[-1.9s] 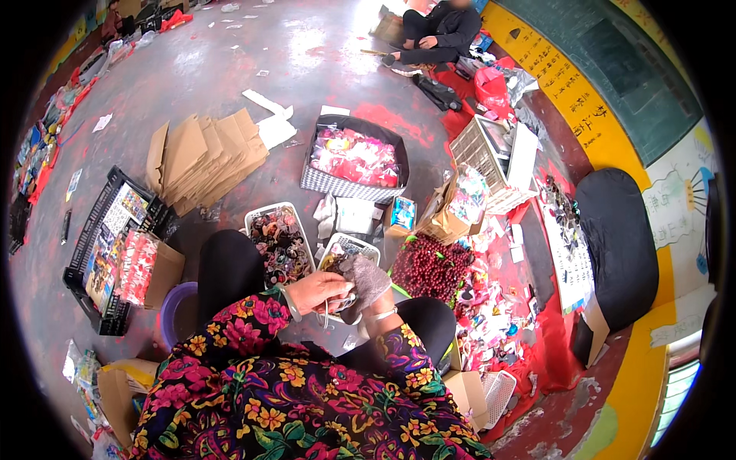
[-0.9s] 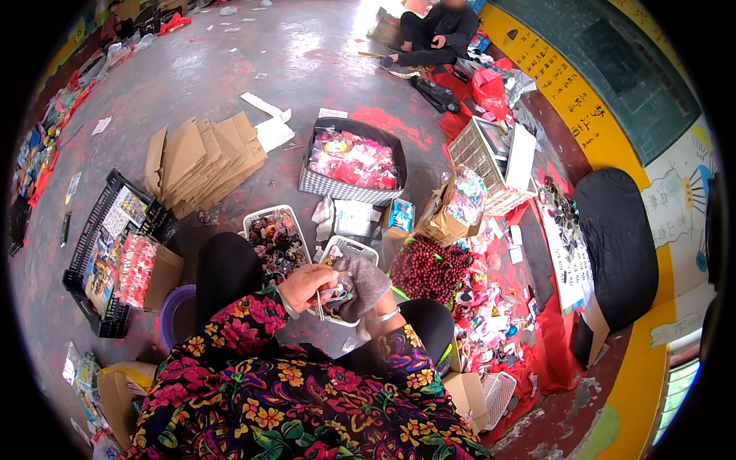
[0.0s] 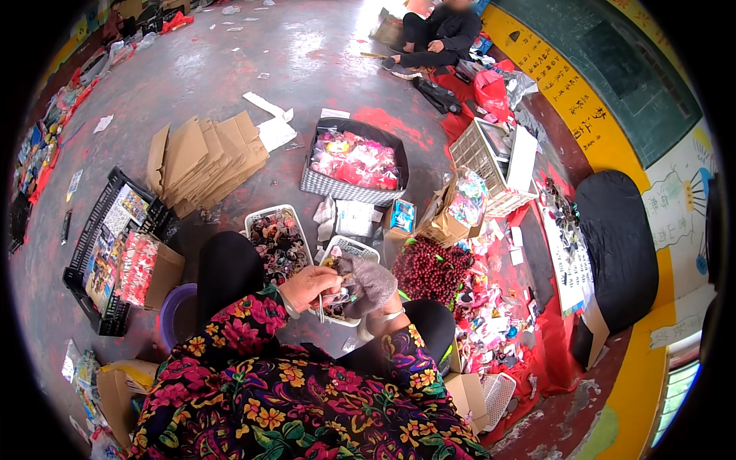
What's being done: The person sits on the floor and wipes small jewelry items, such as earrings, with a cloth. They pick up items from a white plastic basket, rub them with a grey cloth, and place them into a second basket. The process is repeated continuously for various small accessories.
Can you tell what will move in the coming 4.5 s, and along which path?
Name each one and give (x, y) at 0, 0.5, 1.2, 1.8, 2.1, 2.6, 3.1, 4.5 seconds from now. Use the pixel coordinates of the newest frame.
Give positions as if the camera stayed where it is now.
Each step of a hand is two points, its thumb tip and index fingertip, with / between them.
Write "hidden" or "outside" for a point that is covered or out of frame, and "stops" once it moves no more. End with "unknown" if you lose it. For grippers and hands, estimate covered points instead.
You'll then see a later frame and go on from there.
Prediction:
grey cloth: (370, 283) (374, 283) (368, 280) (373, 282) (372, 282) (432, 286) (422, 286) (378, 285)
bunch of pale beaded hair ties: (330, 294) (335, 300) (327, 274) (342, 281) (341, 278) hidden hidden hidden
left hand: (338, 279)/(331, 291) (343, 288)/(334, 298) (319, 249)/(325, 262) (338, 275)/(341, 271) (334, 264)/(339, 265) (326, 278)/(323, 278) (354, 257)/(353, 265) (348, 262)/(349, 263)
right hand: (353, 274)/(345, 263) (367, 268)/(357, 264) (354, 248)/(343, 253) (355, 262)/(348, 250) (364, 254)/(352, 250) (445, 252)/(436, 252) (438, 256)/(428, 253) (352, 269)/(348, 254)

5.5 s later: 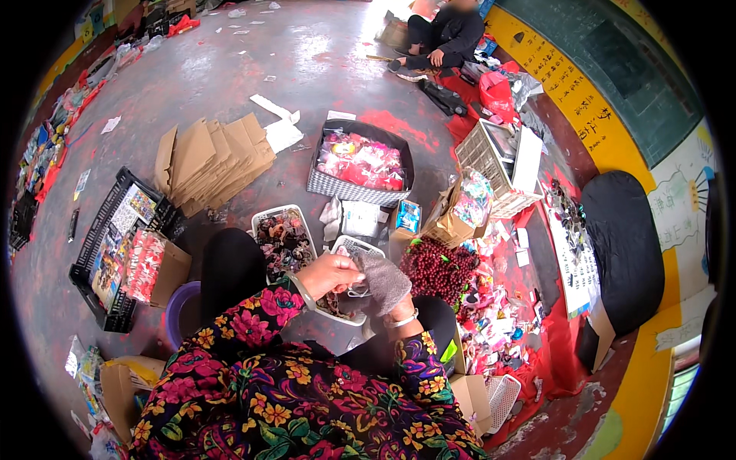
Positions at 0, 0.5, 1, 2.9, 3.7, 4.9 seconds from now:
grey cloth: (385, 281) (382, 292) (394, 281) (386, 283) (416, 290) (380, 310)
left hand: (360, 277)/(358, 282) (359, 275)/(356, 278) (361, 278)/(361, 277) (351, 269)/(348, 272) (333, 286)/(328, 285) (298, 274)/(300, 252)
right hand: (367, 272)/(360, 257) (374, 270)/(368, 263) (376, 262)/(369, 250) (399, 260)/(389, 256) (447, 270)/(434, 259) (366, 298)/(365, 284)

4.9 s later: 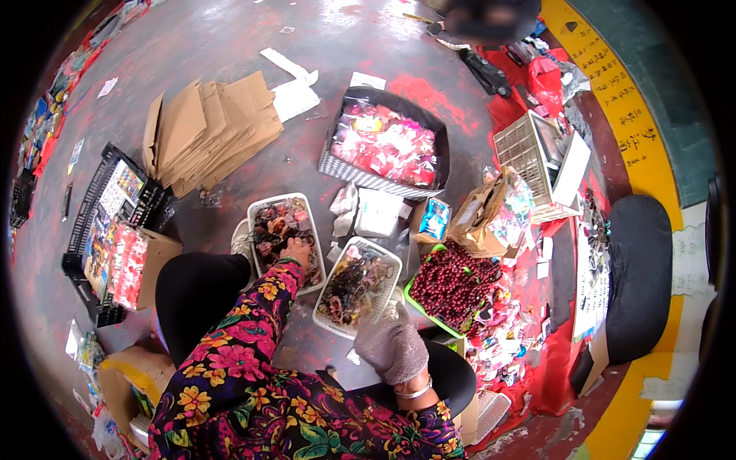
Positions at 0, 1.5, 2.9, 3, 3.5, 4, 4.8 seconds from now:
grey cloth: (391, 348) (379, 319) (400, 328) (401, 323) (407, 324) (409, 338) (415, 342)
bunch of pink and purple beaded hair ties: hidden (286, 236) (348, 317) (350, 319) (349, 323) (350, 319) (346, 330)
left hand: (302, 272)/(306, 245) (273, 223)/(285, 214) (349, 308)/(364, 301) (357, 319)/(370, 307) (350, 306)/(368, 302) (344, 297)/(356, 293) (350, 317)/(365, 312)
right hand: (378, 332)/(378, 315) (376, 309)/(374, 304) (406, 303)/(397, 291) (379, 303)/(377, 293) (418, 300)/(406, 292) (426, 314)/(414, 308) (434, 314)/(425, 307)

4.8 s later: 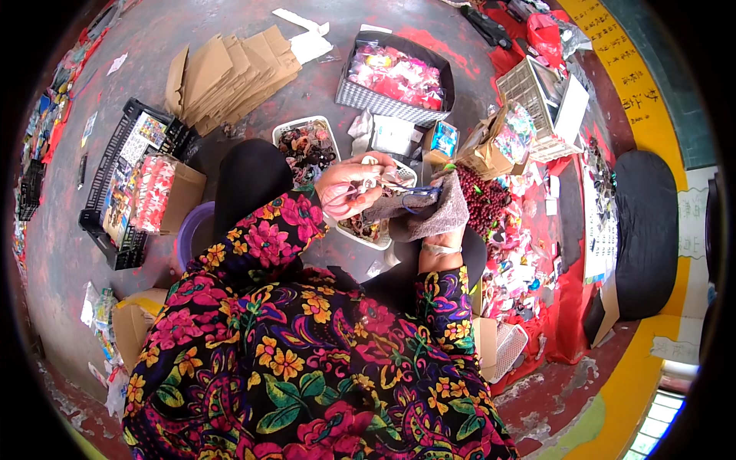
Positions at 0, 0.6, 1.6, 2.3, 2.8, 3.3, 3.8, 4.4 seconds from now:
grey cloth: (435, 209) (435, 209) (422, 212) (427, 208) (415, 206) (426, 205) (411, 201) (418, 199)
bunch of pink and purple beaded hair ties: (370, 191) (370, 188) (373, 206) (376, 214) (375, 216) (374, 213) (384, 204) (378, 205)
left hand: (375, 167)/(388, 165) (375, 164)/(383, 165) (395, 182)/(393, 178) (397, 192)/(395, 194) (393, 181)/(391, 183) (395, 188)/(391, 190) (397, 207)/(388, 208) (392, 180)/(389, 185)
right hand: (449, 178)/(441, 174) (445, 177)/(437, 181) (417, 192)/(411, 181) (437, 180)/(424, 173) (390, 196)/(397, 184) (431, 182)/(421, 178) (403, 181)/(396, 177) (420, 175)/(406, 175)

